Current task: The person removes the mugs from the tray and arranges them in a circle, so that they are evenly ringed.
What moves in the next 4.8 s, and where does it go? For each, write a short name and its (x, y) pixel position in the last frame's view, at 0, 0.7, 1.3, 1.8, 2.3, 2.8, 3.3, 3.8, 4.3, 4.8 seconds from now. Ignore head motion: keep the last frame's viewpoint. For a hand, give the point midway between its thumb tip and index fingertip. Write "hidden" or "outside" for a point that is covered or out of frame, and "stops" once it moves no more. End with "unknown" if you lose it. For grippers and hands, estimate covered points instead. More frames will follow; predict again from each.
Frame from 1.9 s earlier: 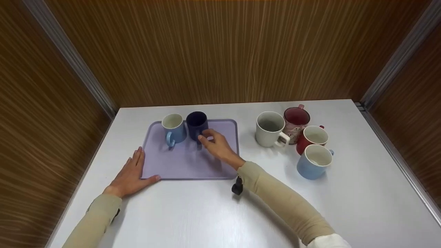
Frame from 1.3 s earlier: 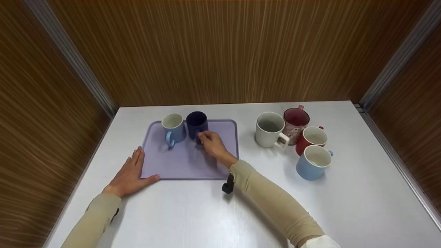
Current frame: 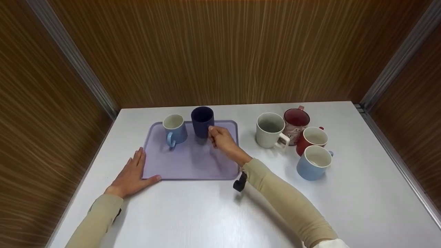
dark navy mug: (203, 122) (215, 123) (238, 128) (254, 141) (262, 151) (268, 156) stops
right hand: (213, 130) (232, 131) (257, 136) (275, 150) (281, 161) (286, 166) (283, 162) (288, 153) (291, 150) (290, 148)

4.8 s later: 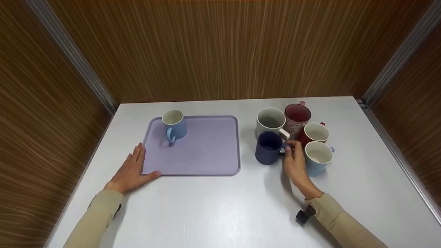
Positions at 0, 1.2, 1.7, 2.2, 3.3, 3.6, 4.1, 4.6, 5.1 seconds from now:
light blue mug with white inside: (174, 124) (174, 124) (174, 124) (174, 124) (176, 125) (177, 125) (176, 122) (181, 121) (199, 123)
right hand: (291, 143) (246, 121) (205, 121) (181, 136) (177, 135) (181, 135) (183, 133) (190, 131) (214, 134)

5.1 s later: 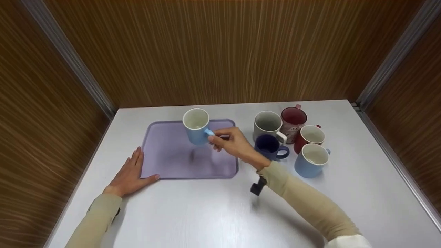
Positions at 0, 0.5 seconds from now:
light blue mug with white inside: (197, 127) (228, 131)
right hand: (212, 137) (249, 141)

